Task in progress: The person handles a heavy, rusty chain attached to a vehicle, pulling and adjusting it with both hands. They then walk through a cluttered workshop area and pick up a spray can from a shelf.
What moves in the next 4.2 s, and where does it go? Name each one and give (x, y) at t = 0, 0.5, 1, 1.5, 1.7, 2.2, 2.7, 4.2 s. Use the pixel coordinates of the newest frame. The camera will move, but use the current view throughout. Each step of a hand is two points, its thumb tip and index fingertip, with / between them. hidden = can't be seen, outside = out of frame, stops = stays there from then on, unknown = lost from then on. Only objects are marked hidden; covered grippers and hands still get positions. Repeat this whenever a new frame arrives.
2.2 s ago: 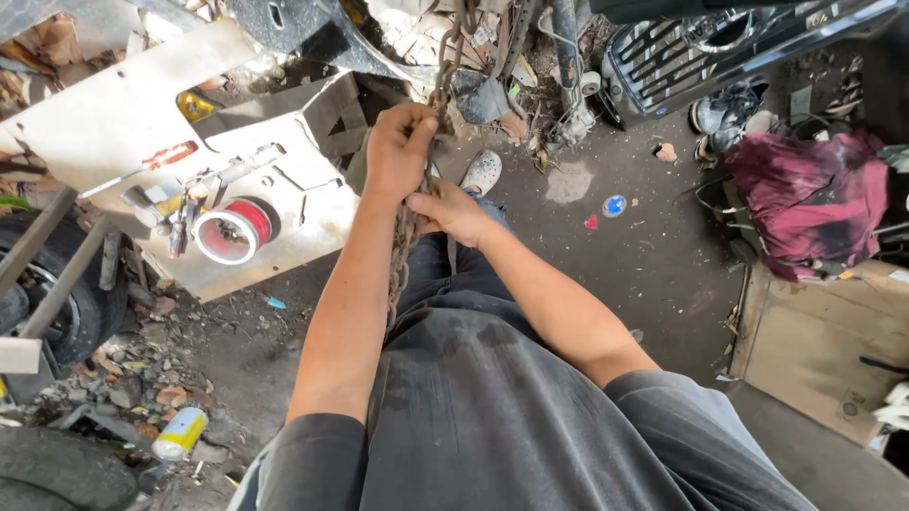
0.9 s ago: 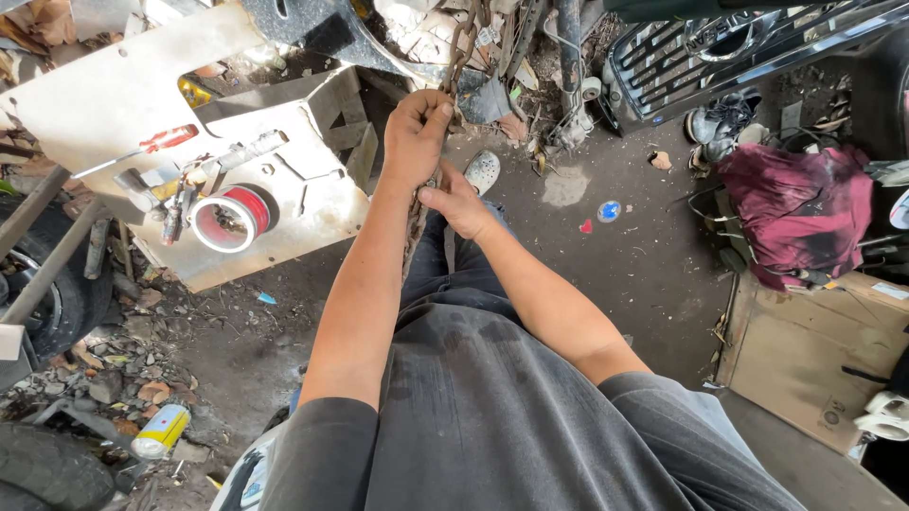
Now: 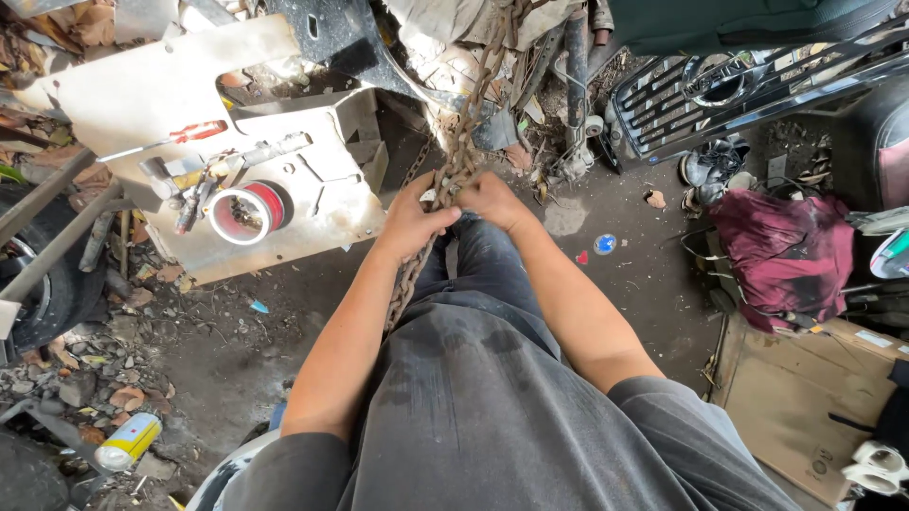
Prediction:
heavy rusty chain: (449, 187) (457, 182) (457, 169) (465, 161) (463, 149) (444, 179) (450, 164) (452, 175)
left hand: (458, 212)/(448, 177) (458, 199)/(450, 200) (460, 183)/(456, 188) (463, 179)/(459, 193) (461, 179)/(453, 173) (455, 168)/(455, 157) (456, 180)/(445, 176) (462, 195)/(448, 173)
right hand: (456, 196)/(454, 197) (474, 161)/(470, 153) (471, 146)/(462, 152) (484, 140)/(479, 176) (466, 120)/(491, 122) (279, 176)/(264, 171) (346, 140)/(330, 133) (475, 171)/(485, 179)

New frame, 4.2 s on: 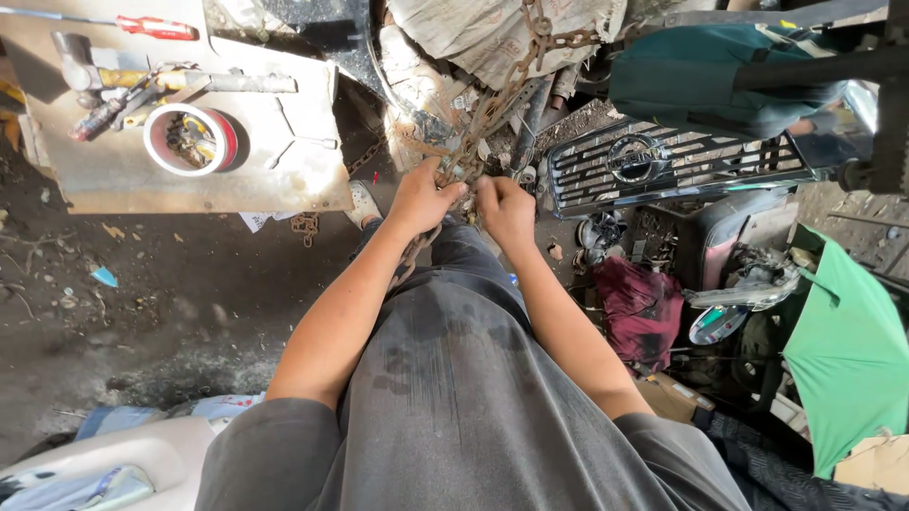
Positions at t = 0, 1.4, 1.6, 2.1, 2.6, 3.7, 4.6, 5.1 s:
left hand: (464, 187)/(451, 165) (460, 190)/(443, 164) (460, 190)/(446, 166) (460, 178)/(455, 192) (468, 180)/(449, 172) stops
right hand: (484, 169)/(482, 180) (490, 180)/(486, 168) (485, 163)/(472, 149) (493, 177)/(502, 154) (488, 178)/(486, 197) (490, 174)/(472, 204) (485, 171)/(476, 191) (481, 169)/(464, 187)

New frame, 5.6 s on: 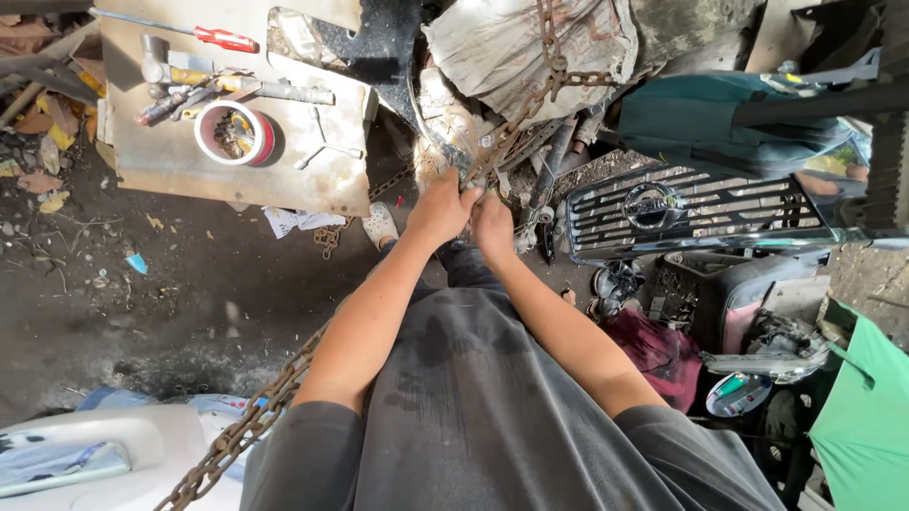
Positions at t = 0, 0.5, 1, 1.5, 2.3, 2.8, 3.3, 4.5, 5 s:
heavy rusty chain: (476, 177) (471, 177) (474, 176) (476, 181) (407, 184) (418, 195) (420, 202) (410, 186) (406, 169)
left hand: (476, 188)/(454, 181) (475, 187)/(455, 165) (474, 186)/(456, 173) (475, 183)/(455, 175) (465, 167)/(450, 165) (470, 175)/(453, 171) (470, 179)/(448, 174) (469, 173)/(451, 171) (468, 183)/(448, 170)
right hand: (489, 192)/(478, 214) (482, 193)/(477, 210) (487, 189)/(474, 212) (489, 185)/(478, 205) (460, 157)/(448, 165) (471, 167)/(454, 182) (470, 168)/(453, 183) (454, 163)/(444, 174) (477, 155)/(470, 177)

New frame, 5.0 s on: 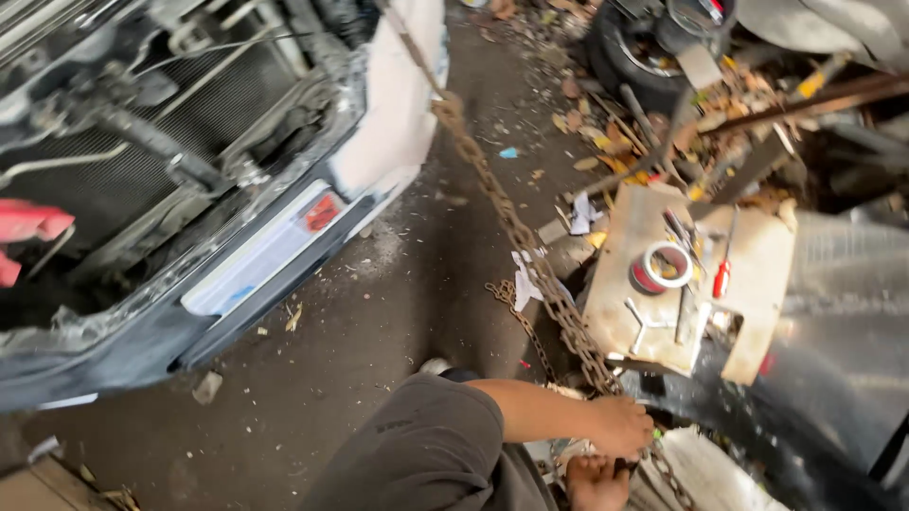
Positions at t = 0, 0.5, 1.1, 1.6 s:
heavy rusty chain: (614, 393) (625, 366) (625, 366) hidden
left hand: (634, 456)/(641, 437) (411, 408)/(406, 398) (324, 435)/(315, 440) (319, 443)/(314, 452)
right hand: (630, 466)/(612, 454) (552, 448)/(542, 461) (454, 376)/(456, 383) (435, 311)/(444, 312)

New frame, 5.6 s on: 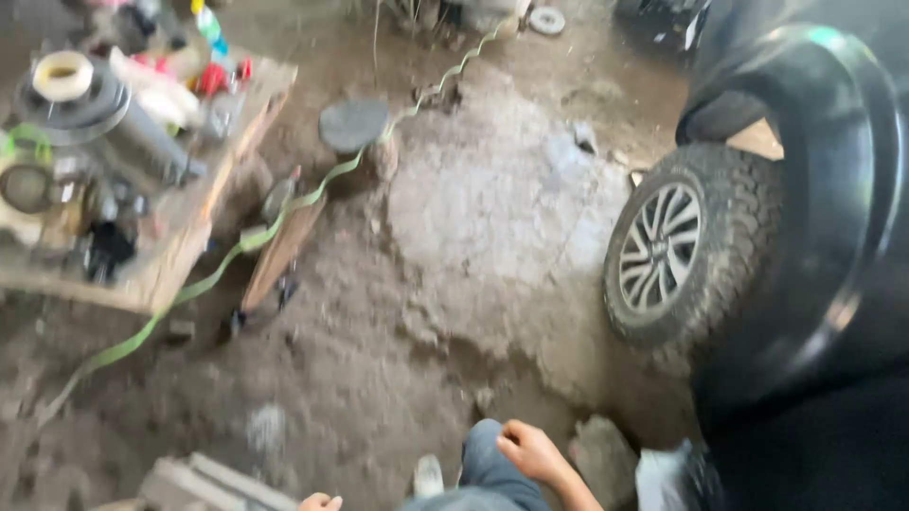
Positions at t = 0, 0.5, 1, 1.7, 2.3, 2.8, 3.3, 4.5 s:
sticker-covered white refrigerator door: hidden outside outside outside outside outside outside (536, 29)
left hand: (346, 466)/(338, 465) (405, 228)/(395, 233) (407, 93)/(399, 102) outside/(430, 8) outside outside outside (410, 4)/(408, 8)
right hand: (500, 441)/(504, 439) (512, 142)/(515, 148) (502, 10)/(505, 17) outside outside outside outside (532, 23)/(535, 28)

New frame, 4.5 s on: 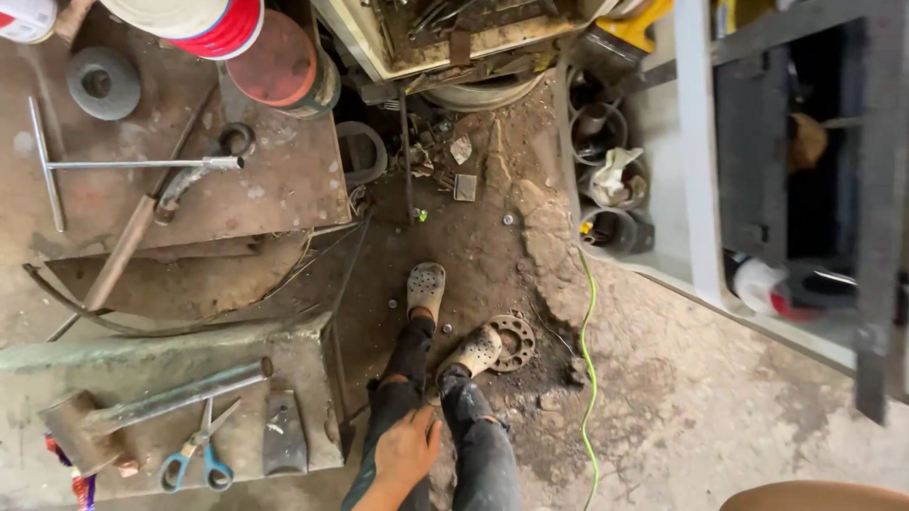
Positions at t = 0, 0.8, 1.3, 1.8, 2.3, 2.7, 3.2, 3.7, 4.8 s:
sticker-covered white refrigerator door: (753, 185) (675, 181) (675, 180) (695, 168) (660, 154) (660, 154) (677, 155) (673, 166) outside
left hand: (436, 421)/(426, 406) (434, 434)/(427, 417) (432, 428)/(428, 419) (455, 391)/(448, 379) (495, 311)/(495, 306) (497, 305)/(495, 300) (500, 304)/(499, 300) (493, 304)/(491, 299) (218, 228)/(244, 235)
right hand: (869, 379)/(869, 369) (586, 277)/(600, 258) (572, 263)/(610, 230) (563, 267)/(606, 233) (602, 273)/(646, 257) (597, 269)/(629, 251) (581, 261)/(623, 244) (578, 268)/(623, 249) outside/(236, 501)

